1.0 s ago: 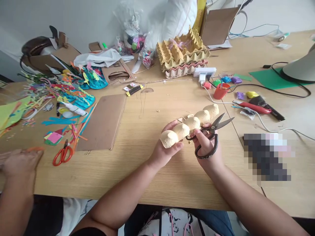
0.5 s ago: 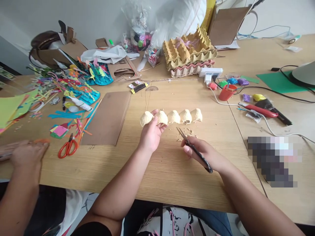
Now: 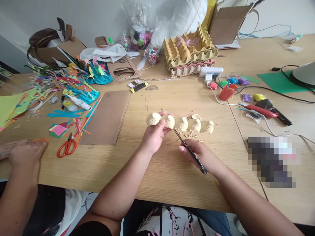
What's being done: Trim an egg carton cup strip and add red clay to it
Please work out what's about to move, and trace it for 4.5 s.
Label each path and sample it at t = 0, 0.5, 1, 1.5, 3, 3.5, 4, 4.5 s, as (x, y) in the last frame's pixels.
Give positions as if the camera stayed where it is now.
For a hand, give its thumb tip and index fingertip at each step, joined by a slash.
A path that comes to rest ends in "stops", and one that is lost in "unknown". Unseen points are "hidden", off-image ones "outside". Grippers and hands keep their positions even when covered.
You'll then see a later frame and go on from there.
yellow egg carton cup strip: (182, 123) (181, 124) (180, 123) (180, 124) (178, 125) (174, 117) (174, 116) (188, 129)
black-handled scissors: (190, 150) (189, 149) (189, 150) (189, 149) (186, 148) (187, 146) (188, 147) (208, 140)
left hand: (165, 119)/(165, 113) (165, 119)/(165, 113) (164, 118)/(163, 113) (164, 119)/(164, 114) (165, 118)/(164, 114) (161, 116)/(159, 115) (163, 123)/(158, 122) (191, 145)/(175, 128)
right hand: (176, 148)/(186, 153) (176, 148)/(183, 152) (175, 151)/(182, 152) (175, 148)/(182, 151) (174, 145)/(185, 151) (175, 156)/(182, 149) (173, 151)/(176, 145) (189, 135)/(197, 134)

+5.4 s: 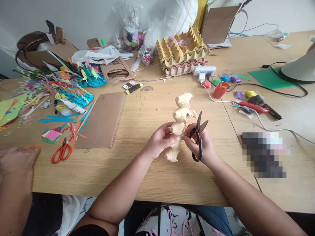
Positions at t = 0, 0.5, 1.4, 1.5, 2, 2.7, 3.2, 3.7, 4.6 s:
yellow egg carton cup strip: (178, 128) (171, 124) (163, 125) (163, 125) (164, 126) (165, 124) (165, 125) (165, 126) (160, 124)
black-handled scissors: (197, 134) (201, 130) (183, 137) (183, 137) (183, 137) (183, 137) (183, 137) (185, 135) (186, 140)
left hand: (179, 137)/(179, 124) (175, 132)/(173, 122) (155, 119)/(172, 121) (156, 118)/(172, 120) (156, 119)/(172, 120) (155, 119)/(172, 121) (156, 117)/(172, 120) (158, 118)/(172, 122) (152, 116)/(166, 121)
right hand: (182, 137)/(188, 135) (187, 130)/(193, 126) (178, 141)/(180, 133) (179, 140)/(180, 133) (180, 138)/(180, 132) (181, 138)/(181, 133) (181, 139)/(182, 134) (182, 137)/(182, 132) (178, 142)/(181, 138)

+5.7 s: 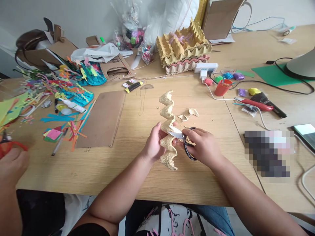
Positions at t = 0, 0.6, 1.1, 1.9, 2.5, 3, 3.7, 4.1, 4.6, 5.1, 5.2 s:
yellow egg carton cup strip: (167, 128) (168, 128) (168, 127) (168, 125) (166, 123) (166, 122) (164, 121) (166, 122) stops
right hand: (180, 139)/(181, 134) (182, 136)/(185, 133) (178, 141)/(183, 141) (177, 142)/(184, 144) (177, 141)/(183, 142) (178, 140)/(184, 140) (175, 144)/(182, 141) (177, 141)/(183, 137) (177, 140)/(183, 141) stops

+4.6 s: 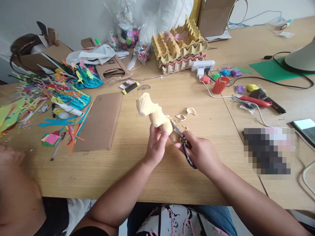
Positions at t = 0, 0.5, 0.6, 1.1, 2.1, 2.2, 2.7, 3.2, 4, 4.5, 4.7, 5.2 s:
yellow egg carton cup strip: (164, 123) (163, 122) (163, 123) (164, 124) (166, 124) (167, 124) (167, 123) (160, 124) (175, 137) (169, 132) (171, 129) (174, 130)
black-handled scissors: (184, 141) (184, 140) (184, 140) (185, 140) (186, 140) (186, 140) (186, 140) (191, 136) (199, 131) (197, 132) (193, 134) (193, 133)
left hand: (164, 131)/(163, 118) (169, 131)/(163, 115) (170, 132)/(163, 115) (171, 133)/(166, 117) (173, 134)/(169, 120) (173, 135)/(170, 122) (170, 134)/(168, 122) (153, 121)/(162, 119) (170, 128)/(180, 131) (163, 121)/(173, 126) (169, 125)/(171, 127) (177, 132)/(174, 129)
right hand: (175, 140)/(181, 141) (175, 140)/(182, 141) (175, 140)/(182, 140) (175, 139)/(182, 137) (175, 140)/(183, 139) (175, 139)/(184, 140) (176, 138)/(185, 142) (178, 138)/(184, 138) (183, 135)/(190, 128) (182, 134)/(187, 128) (178, 137)/(184, 130) (180, 135)/(185, 129)

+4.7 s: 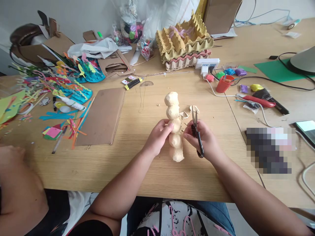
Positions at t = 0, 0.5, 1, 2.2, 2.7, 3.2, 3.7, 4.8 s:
yellow egg carton cup strip: (174, 126) (178, 127) (175, 129) (170, 123) (170, 123) (169, 122) (170, 123) (166, 124)
black-handled scissors: (197, 132) (197, 130) (198, 128) (190, 138) (190, 138) (191, 138) (191, 138) (186, 137)
left hand: (173, 121)/(175, 124) (182, 128)/(177, 126) (172, 121)/(176, 125) (169, 120)/(169, 120) (169, 120)/(169, 120) (169, 120)/(168, 120) (170, 120)/(169, 120) (165, 117)/(166, 125)
right hand: (182, 134)/(188, 127) (183, 132)/(188, 127) (187, 130)/(194, 123) (177, 138)/(184, 140) (178, 138)/(184, 141) (178, 138)/(185, 140) (178, 137)/(184, 140) (175, 137)/(185, 140)

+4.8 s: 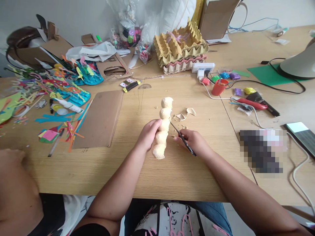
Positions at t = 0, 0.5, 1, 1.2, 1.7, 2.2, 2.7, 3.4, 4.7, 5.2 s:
yellow egg carton cup strip: (163, 126) (166, 128) (177, 137) (176, 136) (168, 129) (177, 136) (178, 137) (178, 138) (163, 144) (163, 144)
black-handled scissors: (183, 138) (197, 126) (199, 127) (197, 128) (197, 130) (199, 130) (197, 131) (205, 125) (195, 152) (194, 152)
left hand: (162, 119)/(163, 127) (163, 119)/(166, 128) (176, 129)/(178, 133) (179, 133)/(179, 133) (167, 124)/(168, 125) (176, 129)/(178, 132) (178, 132)/(178, 135) (179, 131)/(179, 134) (166, 139)/(167, 142) (167, 139)/(167, 142)
right hand: (172, 138)/(182, 141) (193, 120)/(189, 126) (183, 130)/(190, 125) (183, 131)/(189, 127) (185, 134)/(190, 128) (184, 130)/(190, 125) (190, 130)/(191, 129) (190, 127)/(197, 122) (182, 155)/(196, 155) (183, 157)/(193, 156)

